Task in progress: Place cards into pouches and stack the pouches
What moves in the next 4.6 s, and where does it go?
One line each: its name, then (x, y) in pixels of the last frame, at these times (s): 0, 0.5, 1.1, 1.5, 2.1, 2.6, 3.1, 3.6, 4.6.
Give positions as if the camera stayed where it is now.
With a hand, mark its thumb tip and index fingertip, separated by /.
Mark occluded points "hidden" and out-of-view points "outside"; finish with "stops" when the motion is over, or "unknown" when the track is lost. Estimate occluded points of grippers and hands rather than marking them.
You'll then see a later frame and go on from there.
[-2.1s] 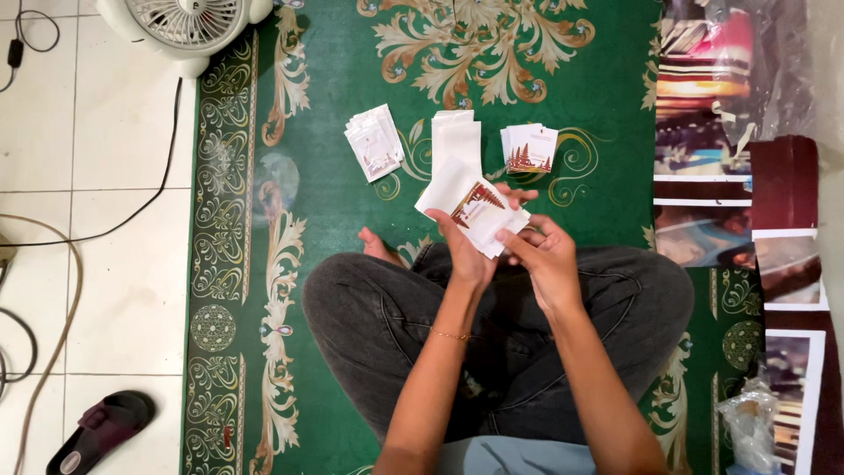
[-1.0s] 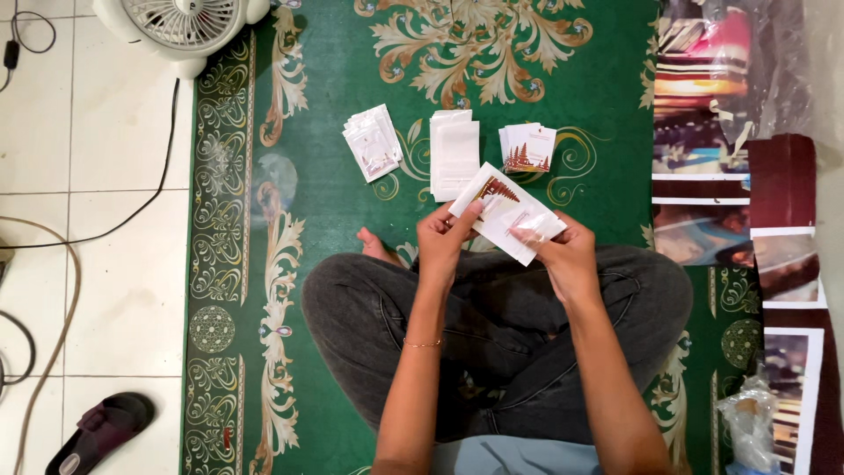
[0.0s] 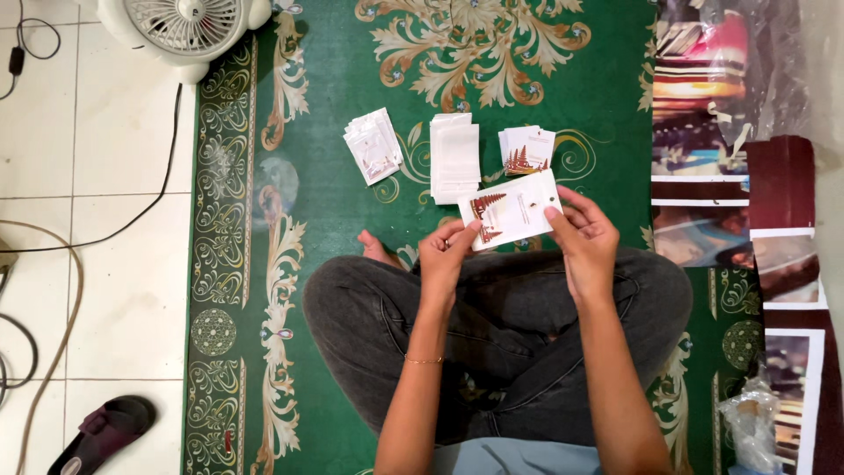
white plastic pouch: (510, 210) (515, 204) (423, 171) (383, 152) stops
white card with temple print: (506, 212) (509, 208) (423, 176) (385, 157) stops
white plastic pouch: (456, 158) (456, 158) (456, 158) (456, 158) (456, 158) (456, 158) (458, 173) (466, 209) (502, 229)
left hand: (473, 228)/(472, 223) (474, 226)/(480, 221) (483, 253)/(486, 239) (476, 251)/(485, 241) (464, 250)/(479, 242) (466, 247)/(478, 238) (468, 247)/(480, 239) (464, 212)/(465, 218) (499, 229)/(496, 242)
right hand: (545, 213)/(557, 192) (542, 211)/(560, 189) (441, 150)/(445, 150) (391, 134)/(397, 125) (442, 208)/(447, 178) (465, 198)/(461, 178) (473, 185)/(472, 182) (496, 231)/(491, 223) (496, 245)/(504, 219)

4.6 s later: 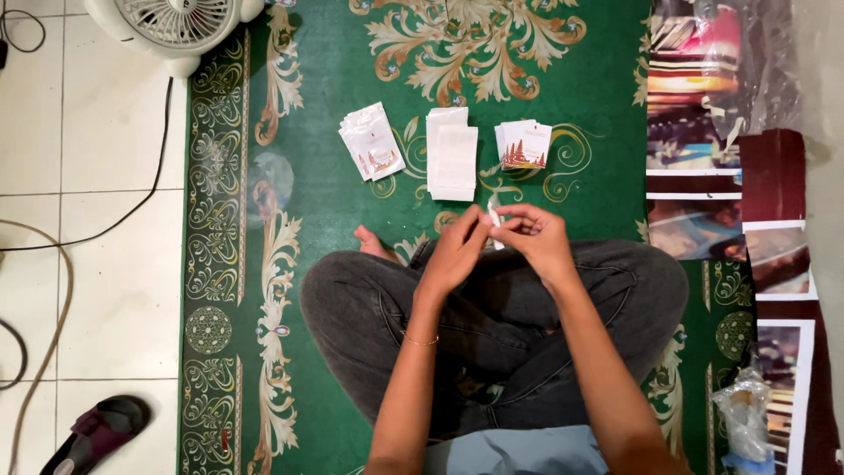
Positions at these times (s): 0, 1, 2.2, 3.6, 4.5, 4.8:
white plastic pouch: (494, 219) (488, 205) (467, 209) (462, 213) (465, 212) (459, 214)
left hand: (491, 219)/(489, 232) (489, 222)/(478, 233) (448, 198)/(477, 176) (403, 194)/(461, 178) (419, 199)/(473, 181) (429, 199)/(476, 184)
right hand: (488, 235)/(497, 209) (504, 220)/(497, 220) (491, 228)/(496, 210) (491, 234)/(488, 220) (480, 233)/(478, 225) (477, 236)/(481, 217)

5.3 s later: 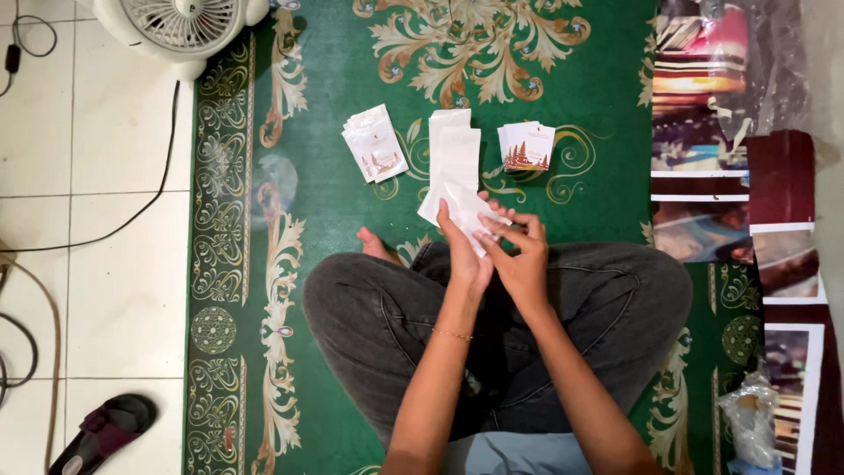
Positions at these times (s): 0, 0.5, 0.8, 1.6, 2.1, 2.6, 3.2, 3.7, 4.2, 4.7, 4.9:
white plastic pouch: (463, 218) (434, 213) (441, 211) (442, 214) (444, 234) (431, 226) (444, 223) (454, 229) stops
white card with temple print: (529, 149) (529, 149) (532, 146) (534, 168) (517, 240) (528, 254) (503, 287) (509, 274) stops
left hand: (441, 197)/(487, 190) (410, 194)/(443, 188) (417, 192)/(449, 188) (414, 199)/(457, 192) (421, 216)/(478, 213) (411, 210)/(470, 207) (405, 210)/(459, 194) (416, 209)/(476, 198) (418, 212)/(472, 203) (420, 220)/(483, 204) (416, 223)/(479, 200)
right hand: (481, 238)/(487, 220) (551, 160)/(561, 150) (541, 148)/(563, 138) (545, 171)/(553, 161) (516, 235)/(558, 181) (517, 260)/(513, 233) (502, 291)/(494, 280) (502, 280)/(493, 272) (500, 276)/(493, 270) (495, 276)/(489, 270) (494, 277)/(487, 266)

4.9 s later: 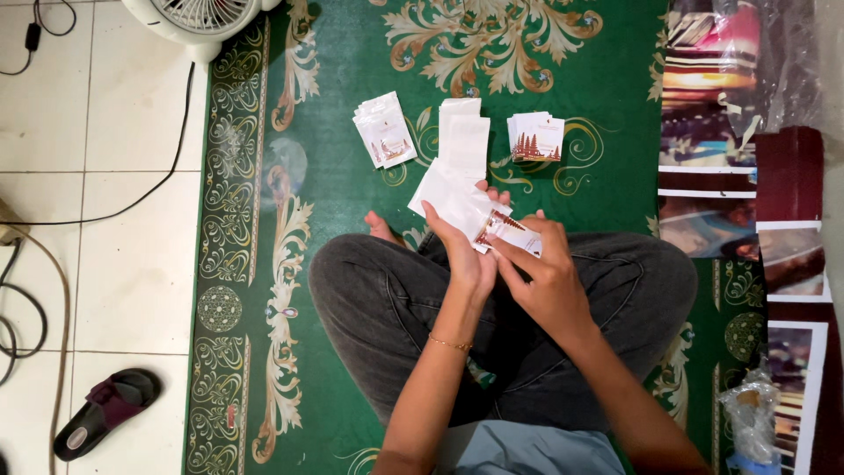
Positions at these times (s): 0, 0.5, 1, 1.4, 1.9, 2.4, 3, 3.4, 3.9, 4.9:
white plastic pouch: (458, 205) (456, 200) (454, 200) (454, 202) (469, 211) (482, 219) (525, 206) (525, 211) (511, 220) (503, 200)
white card with temple print: (509, 236) (508, 239) (506, 236) (502, 233) (493, 224) (498, 225) (524, 206) (520, 207) (507, 218) (502, 207)
left hand: (423, 201)/(485, 181) (418, 203)/(486, 176) (416, 207)/(492, 177) (414, 208)/(488, 176) (427, 213)/(511, 188) (447, 221)/(534, 201) (501, 215)/(500, 199) (505, 220)/(506, 208) (476, 214)/(472, 210) (478, 217)/(470, 209)
right hand: (498, 252)/(491, 240) (495, 255)/(495, 224) (492, 272)/(504, 232) (518, 244)/(524, 239) (512, 235)/(524, 241) (518, 230)/(531, 225) (538, 217)/(549, 208) (528, 211)/(545, 216) (544, 222)/(544, 213) (527, 220)/(526, 216)

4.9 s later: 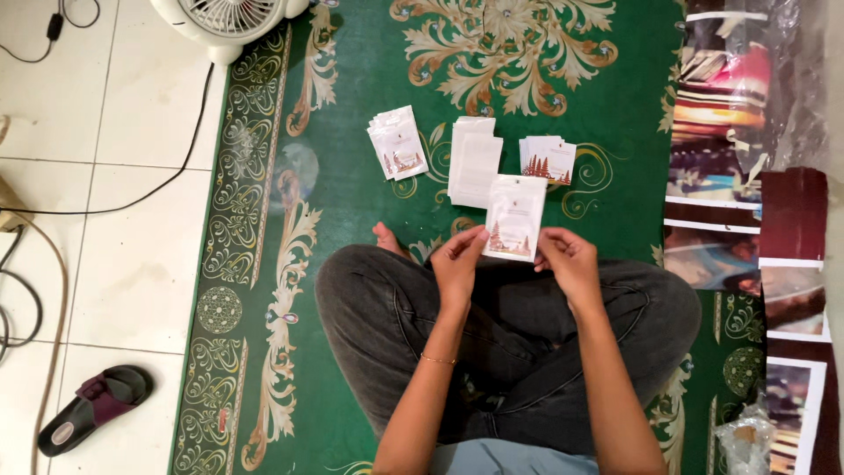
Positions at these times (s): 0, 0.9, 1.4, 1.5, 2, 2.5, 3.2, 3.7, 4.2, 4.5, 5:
white plastic pouch: (514, 218) (399, 139) (407, 141) (408, 141) (402, 129) stops
white card with temple print: (513, 224) (401, 144) (409, 146) (410, 146) (402, 134) stops
white plastic pouch: (477, 170) (477, 170) (477, 170) (477, 170) (479, 159) (478, 161) (482, 152) (493, 128) (479, 111) (490, 125) (510, 145)
left hand: (489, 233)/(481, 224) (383, 160)/(386, 163) (401, 158)/(394, 160) (400, 140)/(393, 152) (434, 140)/(442, 147) (455, 149)/(465, 153) (455, 160)/(456, 166) (485, 135)/(470, 131) (472, 124)/(444, 87) (482, 128)/(475, 111) (500, 161)/(502, 151)
right hand: (537, 238)/(536, 235) (420, 147)/(422, 147) (433, 151)/(437, 149) (450, 152)/(451, 149) (482, 184)/(481, 176) (480, 191)/(482, 187) (478, 184)/(487, 179) (516, 139)/(518, 135) (499, 155)/(510, 143) (505, 151)/(506, 155) (500, 157)/(508, 166)

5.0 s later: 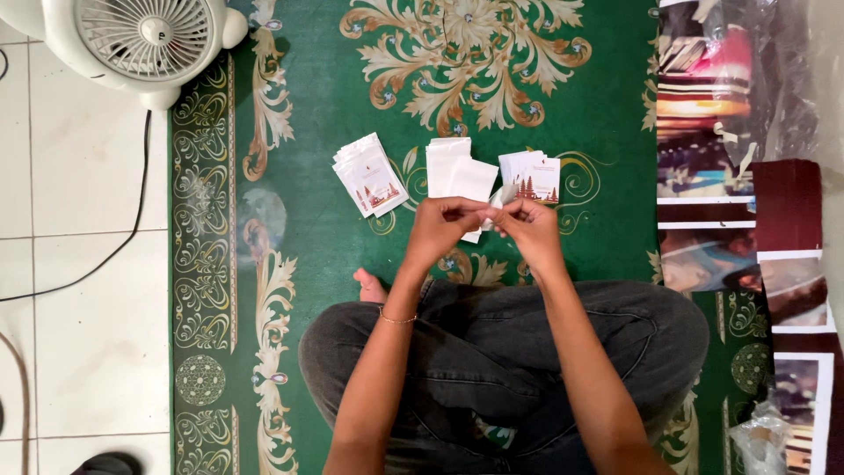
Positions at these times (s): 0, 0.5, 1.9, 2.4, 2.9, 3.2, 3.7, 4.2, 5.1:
white plastic pouch: (498, 203) (496, 190) (461, 199) (452, 197) (439, 194) (444, 196) (457, 197) (452, 196) (436, 191)
left hand: (488, 218)/(490, 205) (489, 206)/(483, 210) (416, 162)/(457, 151) (403, 173)/(465, 155) (415, 173)/(462, 168) (424, 171)/(467, 172) (431, 178)/(484, 175) (431, 176)/(476, 172) (400, 173)/(436, 171)
right hand: (487, 208)/(497, 215) (489, 200)/(497, 205) (473, 221)/(477, 207) (467, 227)/(469, 206) (460, 226)/(466, 206) (456, 225)/(466, 201) (468, 219)/(470, 205) (462, 225)/(473, 202) (550, 192)/(567, 182)

